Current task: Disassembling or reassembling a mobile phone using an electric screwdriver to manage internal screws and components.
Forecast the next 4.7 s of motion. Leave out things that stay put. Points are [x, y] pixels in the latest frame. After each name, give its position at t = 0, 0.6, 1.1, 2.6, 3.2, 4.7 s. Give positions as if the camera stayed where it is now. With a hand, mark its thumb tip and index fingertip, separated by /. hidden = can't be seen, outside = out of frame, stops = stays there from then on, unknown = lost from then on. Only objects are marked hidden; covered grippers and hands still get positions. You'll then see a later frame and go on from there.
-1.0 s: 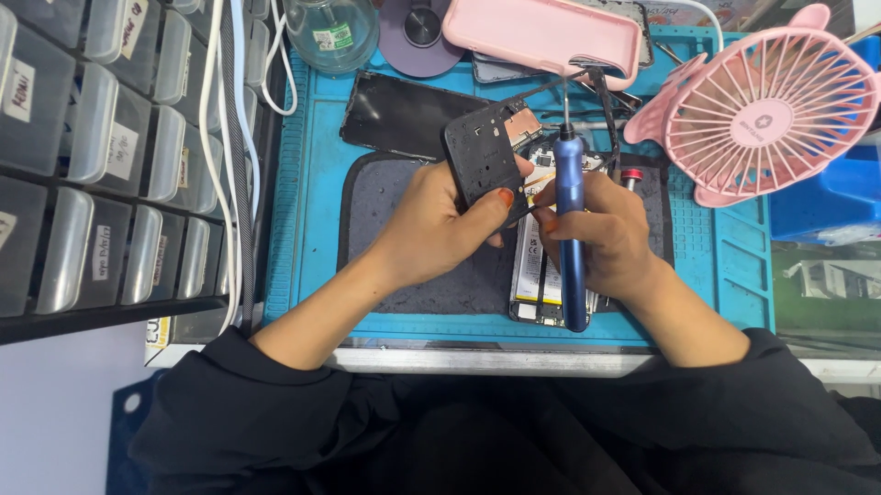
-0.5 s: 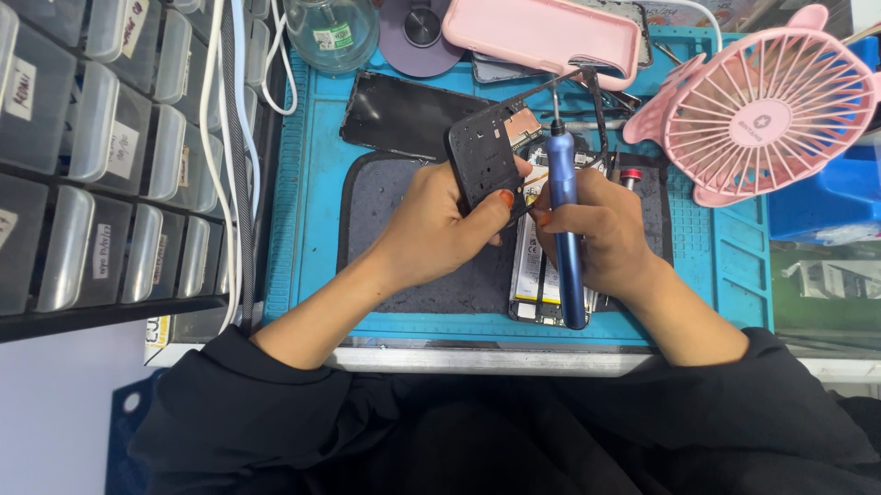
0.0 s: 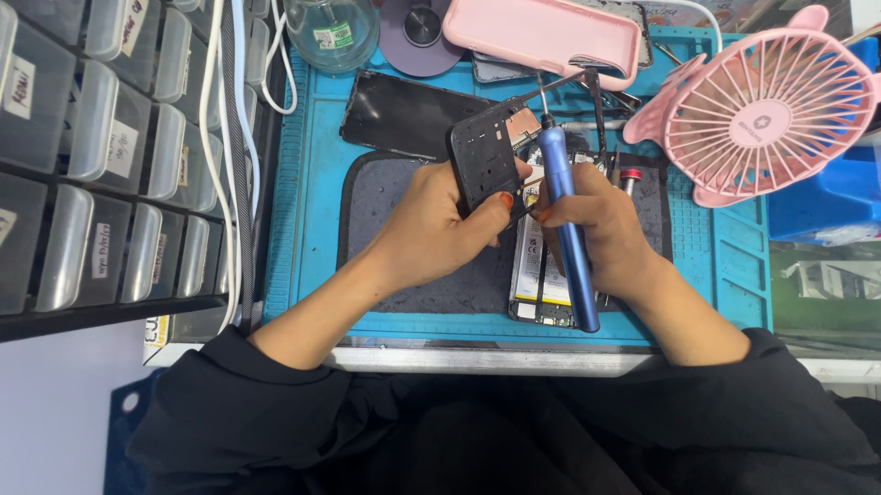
right hand: [543, 213]/[548, 218] [544, 208]/[546, 222] [541, 208]/[542, 226] [545, 215]/[553, 219] [555, 213]/[562, 214] [535, 216]/[538, 233]

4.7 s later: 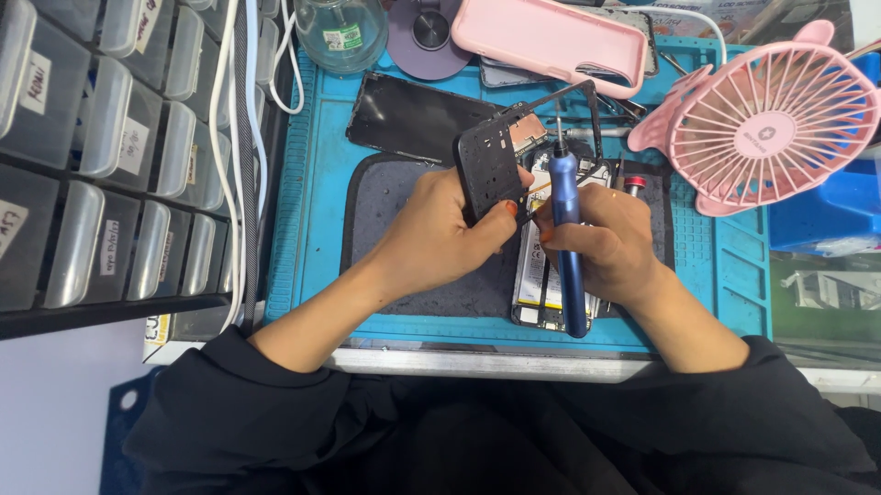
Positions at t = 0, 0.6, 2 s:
blue electric screwdriver: [567, 231] [567, 239] [623, 223]
right hand: [541, 220]/[544, 238] [547, 231]/[550, 239] [571, 220]/[597, 227]

